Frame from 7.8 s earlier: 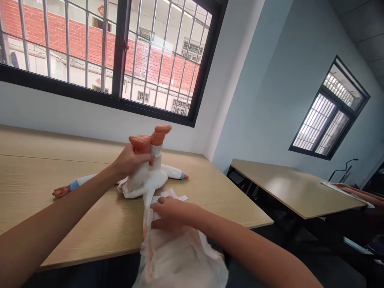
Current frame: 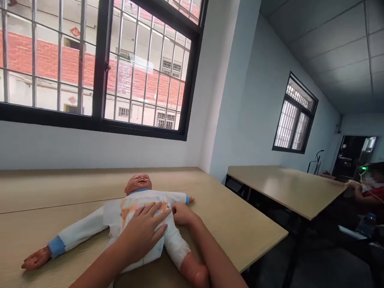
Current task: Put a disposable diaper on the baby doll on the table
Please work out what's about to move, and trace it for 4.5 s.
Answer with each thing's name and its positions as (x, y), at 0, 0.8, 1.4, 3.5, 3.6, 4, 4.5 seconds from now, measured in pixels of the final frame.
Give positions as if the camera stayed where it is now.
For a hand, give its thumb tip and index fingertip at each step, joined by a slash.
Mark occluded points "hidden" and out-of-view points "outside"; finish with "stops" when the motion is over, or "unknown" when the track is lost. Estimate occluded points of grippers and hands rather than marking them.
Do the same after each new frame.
white disposable diaper: (140, 232) (138, 229) (133, 236) stops
left hand: (163, 223)/(171, 211) (172, 213)/(168, 222) (162, 223)/(166, 212) (161, 217)/(159, 207) (161, 218)/(158, 211) (162, 218)/(159, 212) unknown
right hand: (171, 222)/(173, 218) (172, 214)/(173, 207) (176, 212)/(177, 205) (158, 216)/(153, 217) (160, 217)/(153, 215) (160, 217)/(155, 218) (160, 217)/(157, 215)

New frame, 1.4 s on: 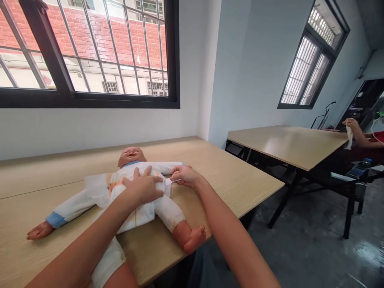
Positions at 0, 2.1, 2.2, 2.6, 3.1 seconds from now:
left hand: (159, 190)/(164, 180) (157, 186)/(154, 177) (157, 186)/(153, 180) (158, 186)/(154, 181) unknown
right hand: (171, 180)/(173, 173) (153, 185)/(149, 186) (155, 185)/(149, 184) (156, 186)/(151, 187) (156, 185)/(153, 184)

